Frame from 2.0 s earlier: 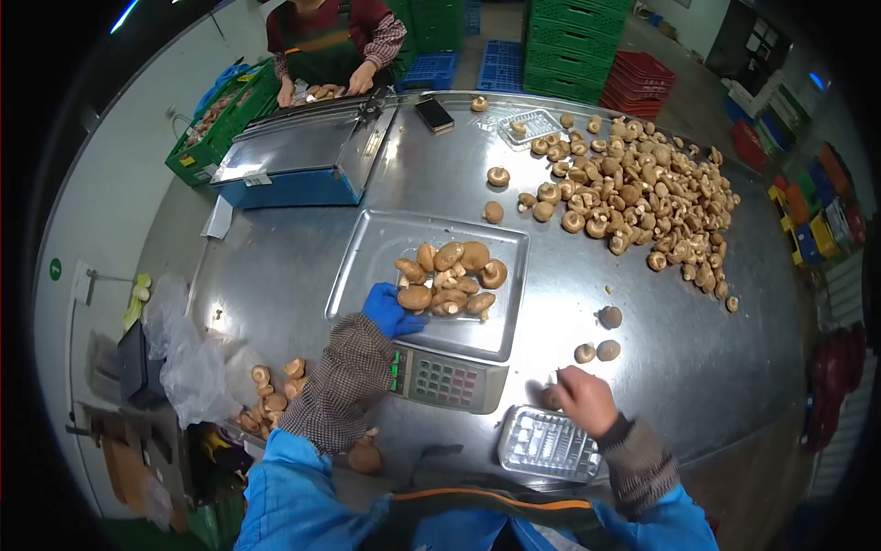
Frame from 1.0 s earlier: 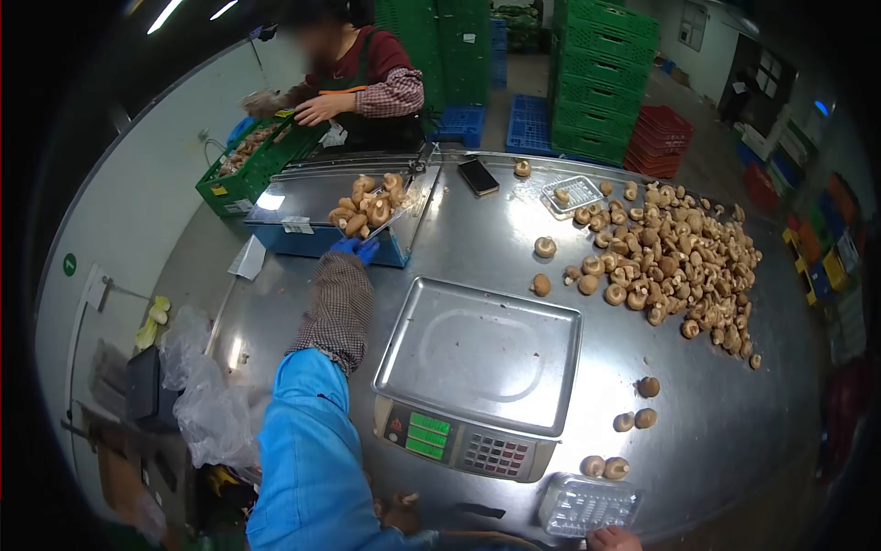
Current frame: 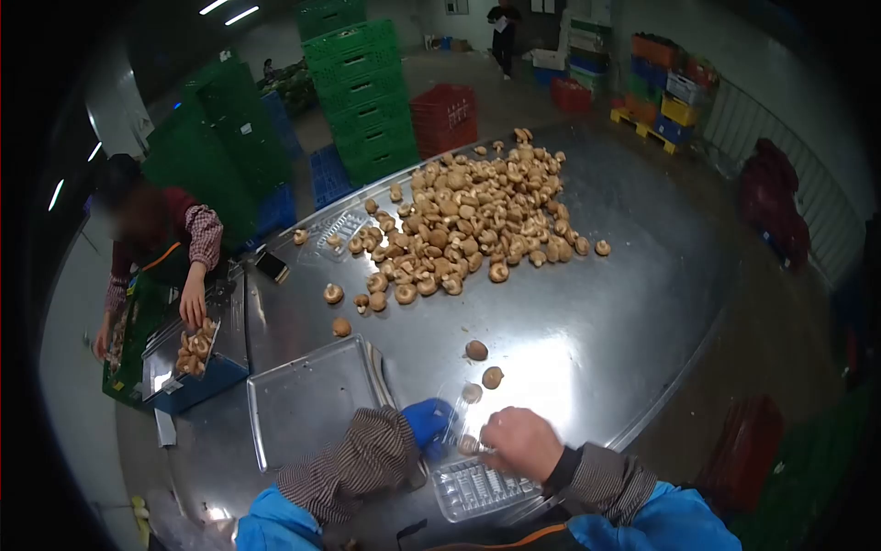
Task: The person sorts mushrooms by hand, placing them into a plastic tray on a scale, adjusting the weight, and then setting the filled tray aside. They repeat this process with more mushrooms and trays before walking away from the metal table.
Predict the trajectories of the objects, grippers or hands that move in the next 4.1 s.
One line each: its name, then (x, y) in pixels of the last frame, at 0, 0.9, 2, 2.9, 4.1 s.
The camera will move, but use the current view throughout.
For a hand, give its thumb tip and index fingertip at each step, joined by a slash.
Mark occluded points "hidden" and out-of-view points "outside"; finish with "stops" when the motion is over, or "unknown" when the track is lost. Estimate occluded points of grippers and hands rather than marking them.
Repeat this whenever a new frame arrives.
clear plastic tray of mushrooms: (465, 424) (463, 276) (483, 339) (328, 391) (323, 396)
dark brown mushroom: (476, 351) (476, 351) hidden (469, 361) (408, 387)
left hand: (448, 425)/(455, 418) (439, 296)/(405, 256) (463, 312)/(443, 304) (298, 367)/(297, 351) (312, 419)/(287, 389)
right hand: (490, 446)/(488, 426) (506, 265)/(507, 261) (511, 319)/(500, 323) (464, 374)/(468, 358) (397, 401)/(402, 384)

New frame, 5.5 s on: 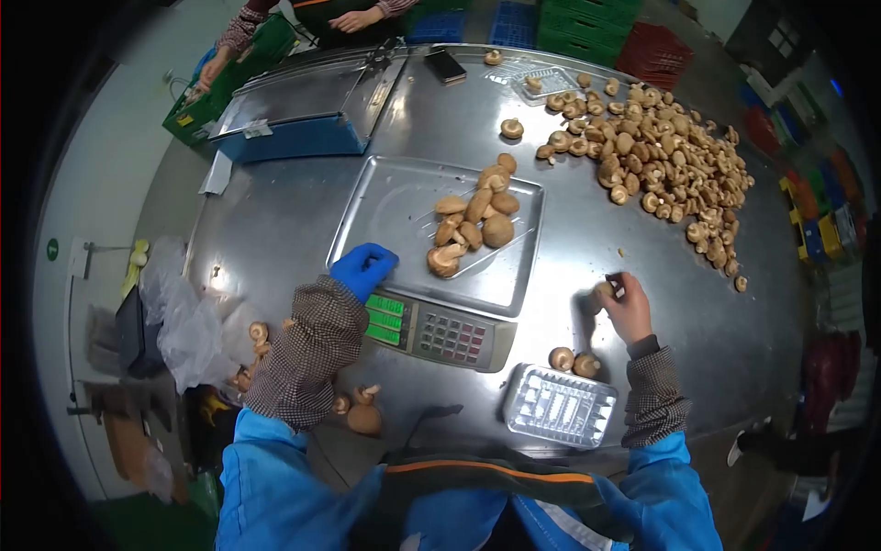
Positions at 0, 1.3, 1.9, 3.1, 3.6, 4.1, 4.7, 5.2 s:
clear plastic tray of mushrooms: (472, 225) (459, 215) (385, 152) (277, 90) (277, 90) (277, 90) hidden hidden
clear plastic tray of mushrooms: hidden hidden hidden (542, 386) (444, 237) (445, 240) (445, 240) (470, 240)
left hand: (388, 261)/(391, 260) (416, 254)/(412, 248) (364, 198)/(359, 182) (537, 328)/(535, 340) (406, 233)/(390, 222) (442, 381)/(460, 348) (454, 369)/(475, 334) (436, 223)/(430, 207)
right hand: (602, 291)/(612, 282) (523, 220)/(524, 219) (556, 453)/(562, 448) (563, 406)/(564, 403) (543, 392)/(549, 376) (543, 398)/(546, 385) (546, 396)/(550, 387) (554, 382)/(562, 376)

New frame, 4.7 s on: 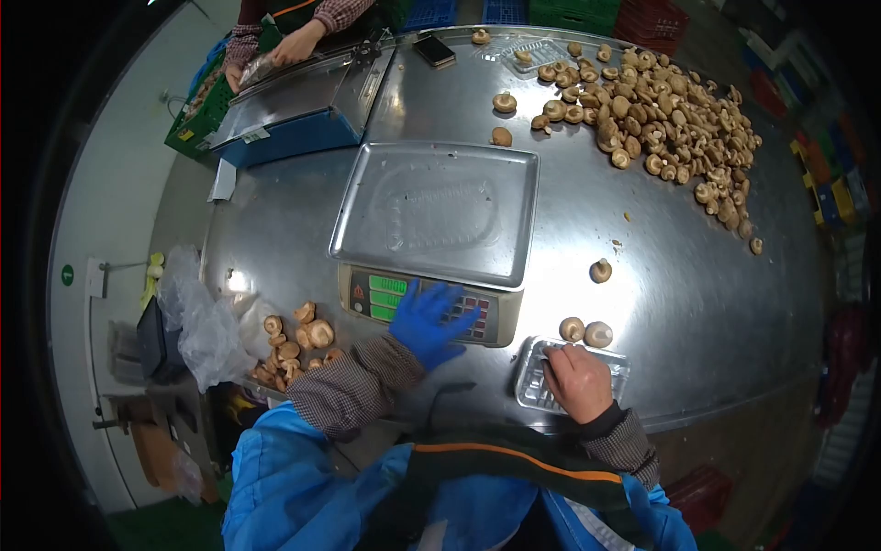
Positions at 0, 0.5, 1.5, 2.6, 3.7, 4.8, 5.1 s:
clear plastic tray of mushrooms: (440, 215) (465, 213) (657, 167) (651, 254) (467, 207) stops
brown mushroom: (597, 333) (597, 333) (597, 333) (597, 333) (597, 333) (596, 326) (582, 273)
left hand: (458, 344)/(475, 305) (430, 199)/(424, 185) (624, 160)/(613, 106) (649, 213)/(616, 188) (421, 179)/(414, 145) (409, 248)/(402, 244) (433, 245)/(414, 243)
right hand: (551, 366)/(554, 357) (558, 351)/(565, 344) (691, 187)/(696, 178) (690, 251)/(673, 240) (571, 246)/(588, 228) (591, 318)/(597, 307) (581, 265)/(588, 249)

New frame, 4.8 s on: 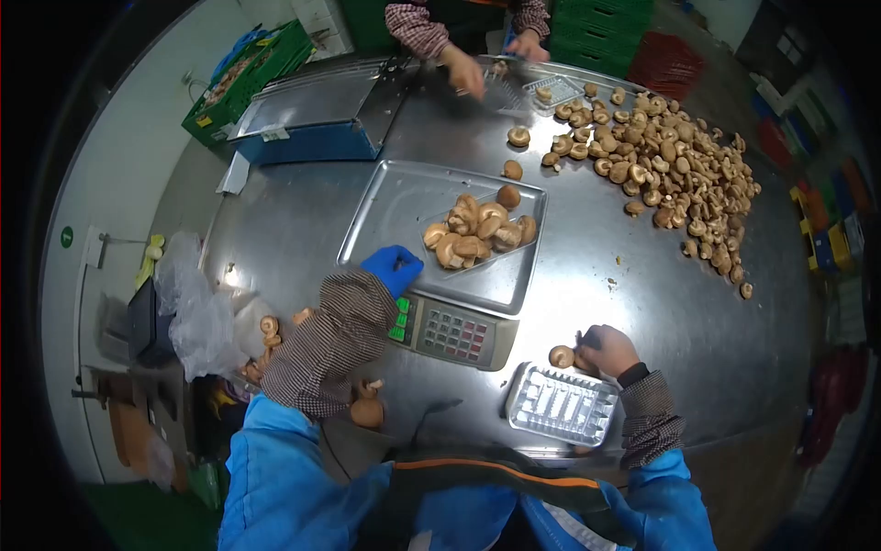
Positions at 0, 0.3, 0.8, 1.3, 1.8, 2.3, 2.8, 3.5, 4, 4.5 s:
clear plastic tray of mushrooms: (476, 236) (479, 234) (478, 234) (476, 234) (460, 232) (397, 153) (342, 105) stops
clear plastic tray of mushrooms: hidden hidden hidden hidden hidden hidden hidden hidden (650, 347) (711, 265)
brown mushroom: (562, 357) (562, 357) (569, 293) hidden hidden hidden hidden hidden hidden hidden
brown mushroom: (586, 358) (577, 308) (565, 275) hidden hidden hidden hidden hidden hidden hidden
left hand: (418, 267)/(410, 263) (440, 268)/(421, 263) (432, 261)/(419, 258) (434, 262)/(422, 256) (425, 241)/(414, 239) (367, 192)/(371, 180) (343, 143)/(332, 143) (496, 259)/(503, 294) (645, 336)/(641, 334) (634, 233)/(623, 180)
right hand: (582, 350)/(589, 341) (577, 299)/(585, 285) (565, 295)/(576, 276) (523, 215)/(532, 211) (569, 324)/(572, 322) (560, 450)/(561, 447) (562, 455)/(559, 437) (569, 445)/(570, 438) (659, 350)/(670, 329) (724, 272)/(725, 269)

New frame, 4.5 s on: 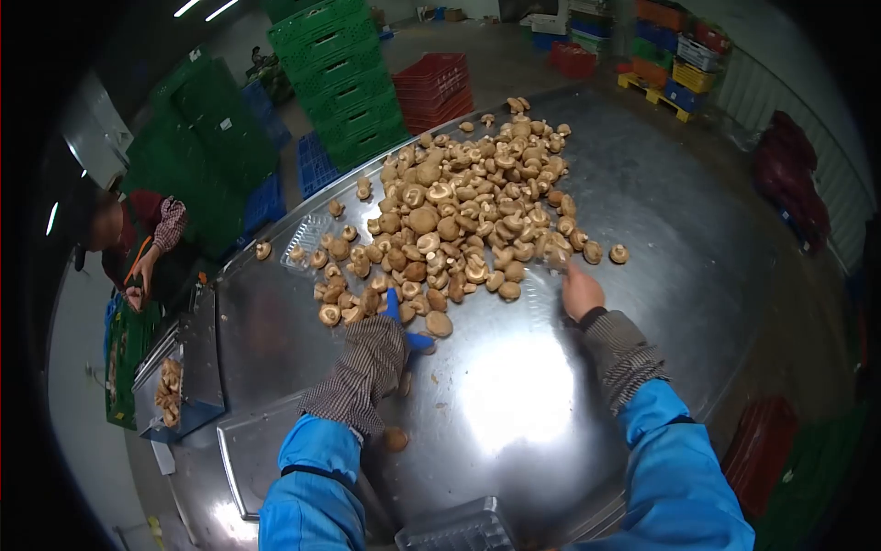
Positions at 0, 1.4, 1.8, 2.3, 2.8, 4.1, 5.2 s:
clear plastic tray of mushrooms: (544, 287) (452, 442) (361, 469) (284, 472) (275, 474) (275, 474) (253, 467)
left hand: (435, 336)/(393, 288) (429, 438)/(398, 399) (351, 429)/(337, 398) (274, 444)/(271, 419) (224, 485)/(228, 471) (282, 513)/(277, 509) (259, 500)/(247, 483)
right hand: (567, 277)/(567, 269) (499, 398)/(481, 390) (395, 445)/(387, 438) (323, 478)/(333, 472) (358, 470)/(359, 451) (321, 473)/(321, 456) outside

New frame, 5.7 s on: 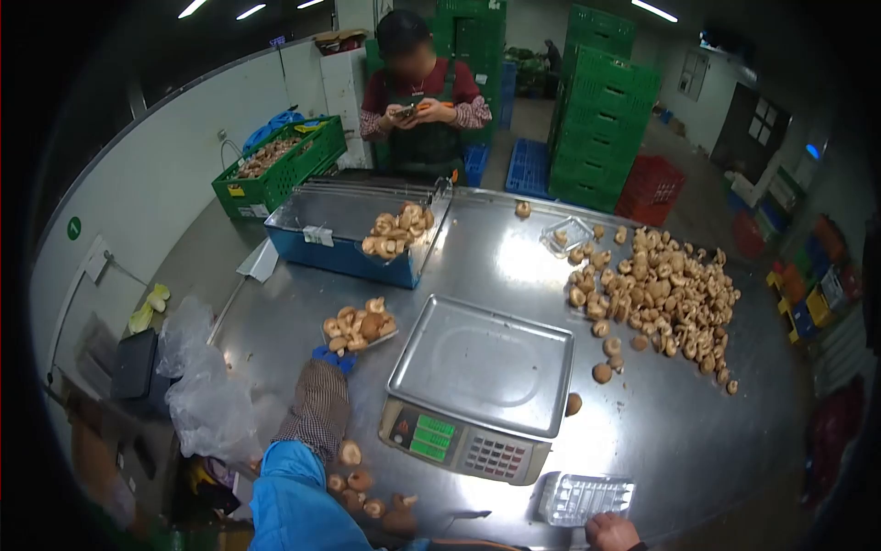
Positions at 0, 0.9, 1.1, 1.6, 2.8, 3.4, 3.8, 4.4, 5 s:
clear plastic tray of mushrooms: (359, 328) (368, 334) (376, 334) stops
clear plastic tray of mushrooms: hidden hidden hidden (625, 469) (688, 363) (675, 398) (665, 421) (552, 393) (546, 371)
stack of empty clear plastic trays: (586, 500) (586, 500) (586, 500) (614, 499) hidden (579, 499) stops
round brown mushroom: hidden hidden hidden hidden hidden hidden hidden (645, 385) (590, 357)
left hand: (353, 358)/(344, 352) (320, 353)/(311, 351) (364, 355)/(359, 343) (609, 462)/(601, 471) (679, 379)/(675, 333) (682, 406)/(676, 366) (677, 397)/(657, 378) (562, 360)/(557, 344) (544, 408)/(535, 344)
right hand: (595, 540)/(595, 531) (599, 538)/(597, 530) (598, 535)/(602, 535) (648, 502)/(652, 500) (708, 355)/(708, 350) (690, 389)/(678, 390) (682, 415)/(665, 411) (609, 401)/(608, 398) (592, 367)/(598, 348)

